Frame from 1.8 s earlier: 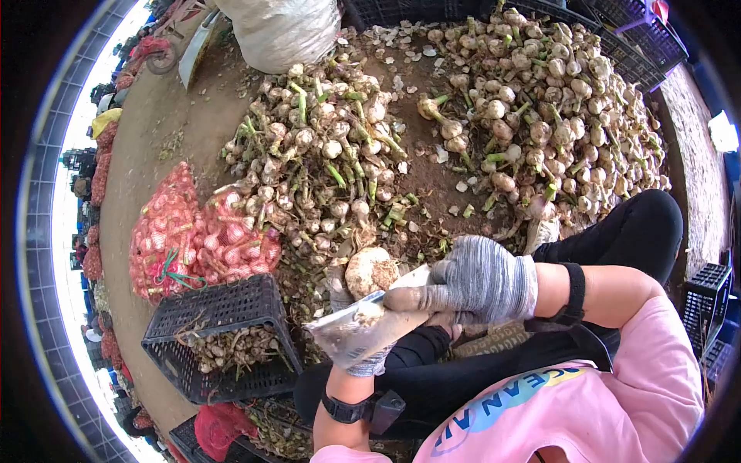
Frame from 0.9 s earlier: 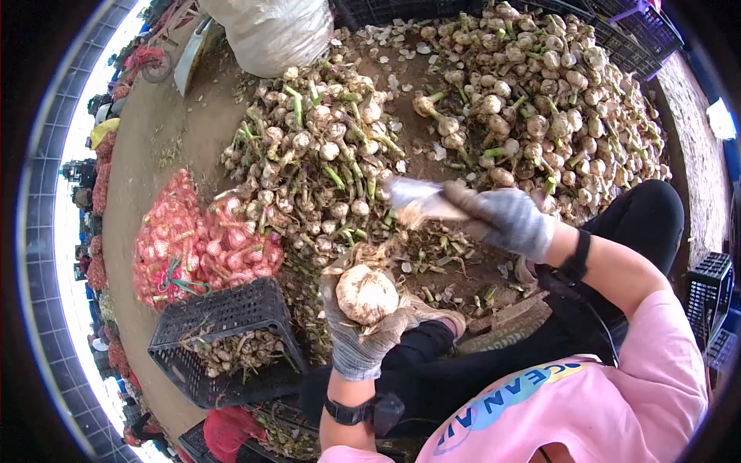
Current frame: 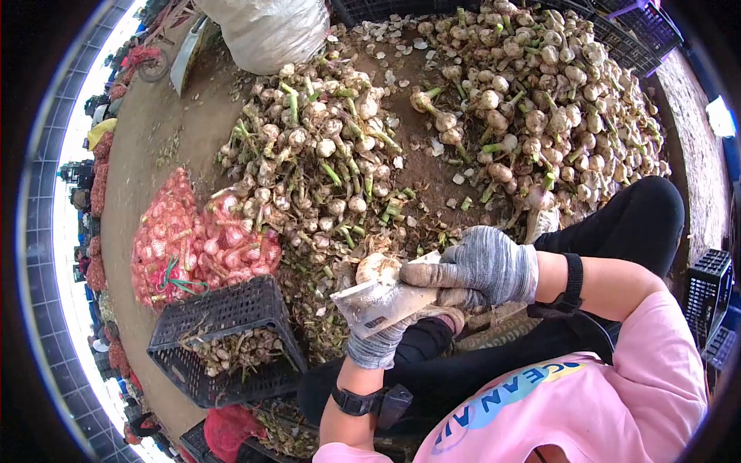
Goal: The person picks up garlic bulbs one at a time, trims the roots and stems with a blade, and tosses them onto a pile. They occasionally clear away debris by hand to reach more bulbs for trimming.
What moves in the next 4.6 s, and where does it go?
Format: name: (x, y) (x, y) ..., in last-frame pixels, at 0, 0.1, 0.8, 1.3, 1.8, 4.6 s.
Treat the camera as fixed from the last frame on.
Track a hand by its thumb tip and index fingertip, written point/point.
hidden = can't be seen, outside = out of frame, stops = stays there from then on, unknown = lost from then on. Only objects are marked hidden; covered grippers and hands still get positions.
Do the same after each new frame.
steel trimming knife: (384, 301) (389, 294) (379, 296) (424, 226) (478, 209) (409, 309)
garlic bulb: (379, 272) (382, 271) (364, 270) (377, 298) (397, 303) hidden
left hand: (430, 296)/(400, 254) (430, 293)/(391, 255) (360, 290)/(352, 253) (414, 303)/(390, 284) (414, 295)/(396, 292) (441, 291)/(427, 257)
right hand: (443, 295)/(399, 269) (448, 281)/(411, 248) (446, 298)/(406, 262) (474, 243)/(448, 221) (504, 228)/(493, 212) (465, 298)/(420, 284)

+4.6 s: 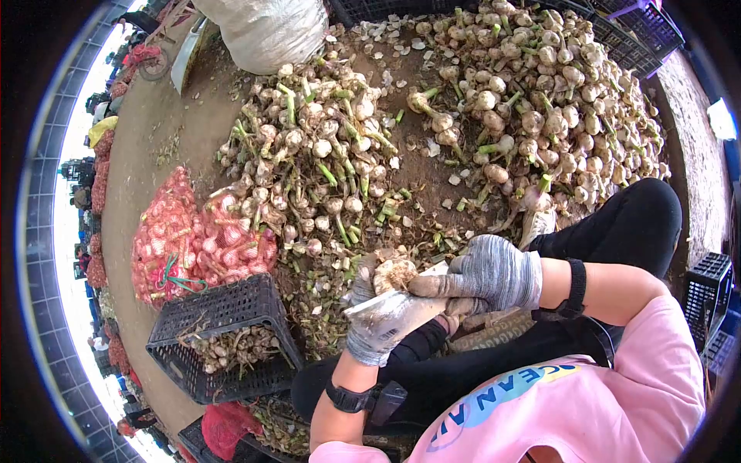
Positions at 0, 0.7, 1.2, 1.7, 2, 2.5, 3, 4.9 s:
steel trimming knife: (396, 310) (413, 231) (463, 232) (440, 214) (431, 195) (372, 314) (443, 184) (451, 218)
garlic bulb: (395, 277) (397, 298) (357, 269) hidden hidden hidden hidden hidden
garlic bulb: (335, 205) (335, 205) (335, 205) (335, 205) (350, 198) (372, 264) (384, 306) hidden
left hand: (431, 292)/(417, 259) (425, 309)/(412, 289) (350, 239)/(358, 248) (340, 217)/(325, 200) (339, 200)/(339, 201) (428, 301)/(415, 268) (428, 308)/(392, 260) (335, 195)/(327, 193)
right hand: (453, 300)/(407, 286) (462, 247)/(435, 219) (489, 241)/(481, 233) (469, 224)/(457, 210) (470, 220)/(453, 190) (444, 325)/(399, 282) (476, 235)/(461, 208) (481, 249)/(464, 211)

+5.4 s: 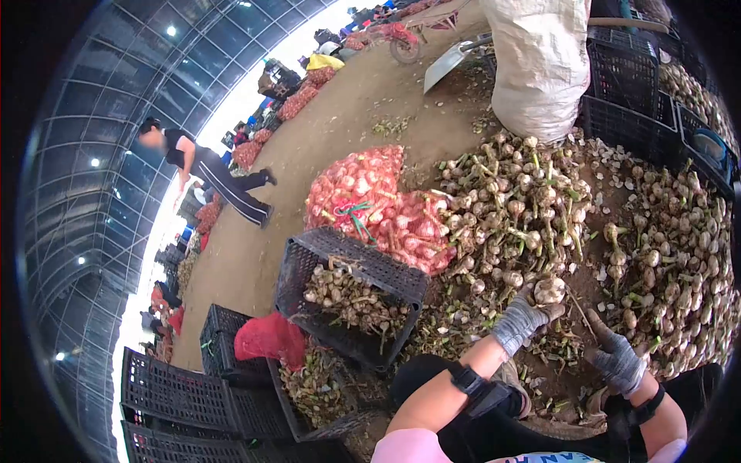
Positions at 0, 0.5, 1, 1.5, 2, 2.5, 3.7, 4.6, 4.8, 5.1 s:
steel trimming knife: (582, 316) (565, 315) (529, 333) (590, 286) (577, 312) (587, 324) (564, 326) (594, 306) (577, 317) (597, 338)
garlic bulb: (549, 291) (525, 297) (538, 311) (537, 330) (542, 348) (588, 268) hidden hidden hidden hidden
garlic bulb: hidden hidden hidden hidden hidden hidden (541, 310) (549, 333) (545, 358) (515, 316)
left hand: (551, 294)/(551, 281) (525, 294)/(543, 291) (556, 352)/(562, 320) (549, 349)/(556, 311) (557, 366)/(549, 358) (573, 282)/(572, 261) (551, 337)/(553, 307) (552, 354)/(553, 319) (560, 376)/(555, 359) (536, 316)/(524, 312)
right hand: (589, 359)/(589, 315) (590, 352)/(591, 307) (565, 357)/(547, 327) (597, 329)/(593, 301) (604, 334)/(592, 315) (601, 348)/(599, 334) (587, 360)/(583, 319) (613, 336)/(608, 306) (608, 336)/(593, 319) (610, 354)/(608, 345)

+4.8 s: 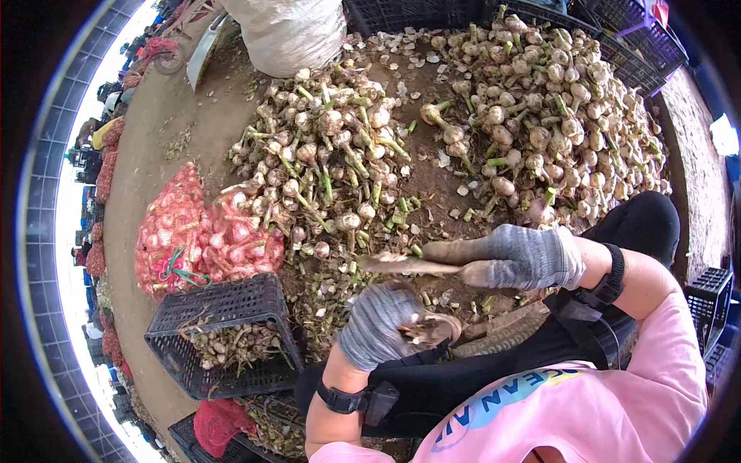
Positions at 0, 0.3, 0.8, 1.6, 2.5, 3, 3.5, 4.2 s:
steel trimming knife: (408, 266) (470, 242) (456, 237) (413, 275) (387, 305) (397, 287) (449, 178) (405, 274)
garlic bulb: (408, 322) (345, 290) hidden hidden hidden hidden hidden hidden
garlic bulb: hidden hidden hidden (386, 234) (377, 266) (381, 256) (352, 279) (409, 311)
left hand: (441, 329)/(421, 315) (369, 276)/(355, 276) (352, 188)/(336, 184) (396, 242)/(407, 222) (427, 286)/(396, 251) (428, 290)/(368, 239) (400, 293)/(312, 254) (443, 328)/(421, 313)
right hand: (467, 273)/(438, 247) (498, 254)/(490, 241) (487, 248)/(472, 230) (472, 295)/(441, 245) (443, 299)/(402, 275) (448, 292)/(414, 258) (479, 210)/(470, 172) (459, 275)/(432, 247)

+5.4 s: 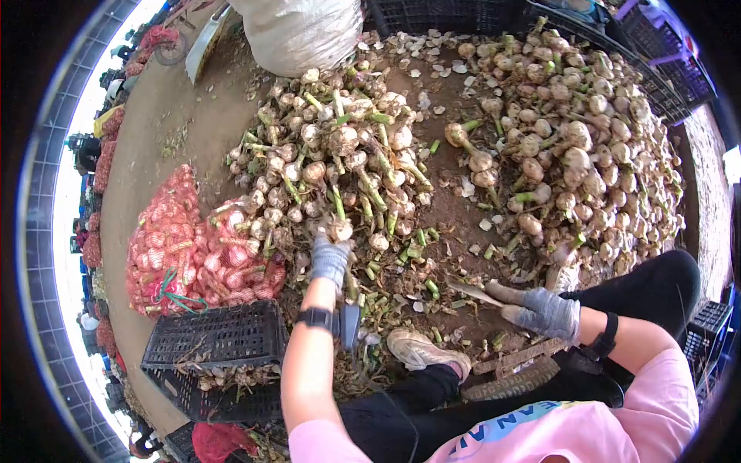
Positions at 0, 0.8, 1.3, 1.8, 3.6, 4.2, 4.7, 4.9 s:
steel trimming knife: (475, 293) (429, 427) (499, 320) (522, 297) (497, 366) (491, 357) outside outside
garlic bulb: (339, 230) (426, 375) (448, 401) (361, 393) hidden hidden hidden hidden
garlic bulb: hidden hidden hidden hidden (482, 406) (460, 414) (467, 432) (477, 441)
left hand: (352, 238)/(336, 226) (474, 400)/(475, 354) (470, 424)/(460, 394) (352, 366)/(361, 353) (506, 412)/(472, 347) (466, 419)/(462, 382) (509, 437)/(504, 413) (528, 439)/(532, 415)
right hand: (507, 314)/(493, 282) (492, 424)/(458, 406) (543, 353)/(521, 305) (545, 321)/(533, 302) (513, 435)/(534, 344) (531, 399)/(520, 350) outside (532, 451)/outside

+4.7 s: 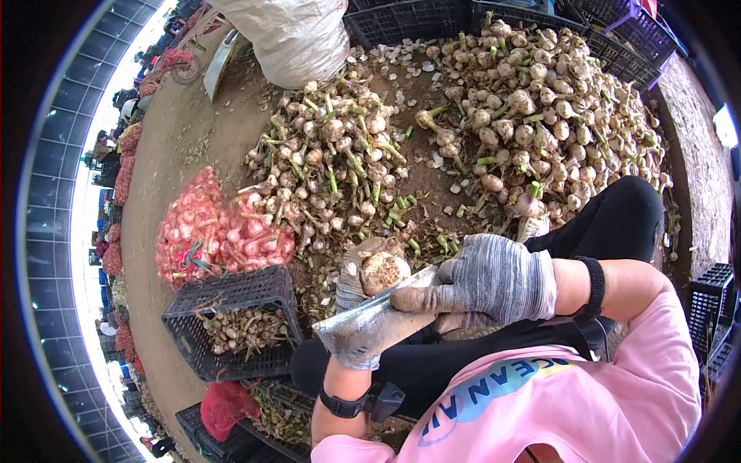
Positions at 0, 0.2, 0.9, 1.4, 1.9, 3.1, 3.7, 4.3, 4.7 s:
steel trimming knife: (373, 321) (380, 321) (404, 227) (419, 158) (400, 234) (435, 216) (363, 311) (434, 210) (400, 261)
garlic bulb: (384, 273) (389, 276) (329, 243) (382, 257) (329, 267) hidden hidden hidden hidden
garlic bulb: hidden hidden hidden hidden hidden (346, 205) (366, 267) (379, 281) (397, 300)
left hand: (435, 303)/(406, 249) (449, 299)/(428, 250) (332, 243)/(332, 225) (389, 250)/(377, 234) (336, 265)/(316, 251) (352, 210)/(339, 204) (404, 289)/(390, 252) (421, 301)/(380, 257) (440, 325)/(414, 317)
right hand: (448, 320)/(393, 293) (453, 311)/(401, 290) (452, 275)/(434, 225) (443, 231)/(440, 162) (449, 269)/(434, 241) (453, 233)/(452, 223) (427, 316)/(381, 282) (480, 238)/(463, 203) (458, 264)/(430, 235)

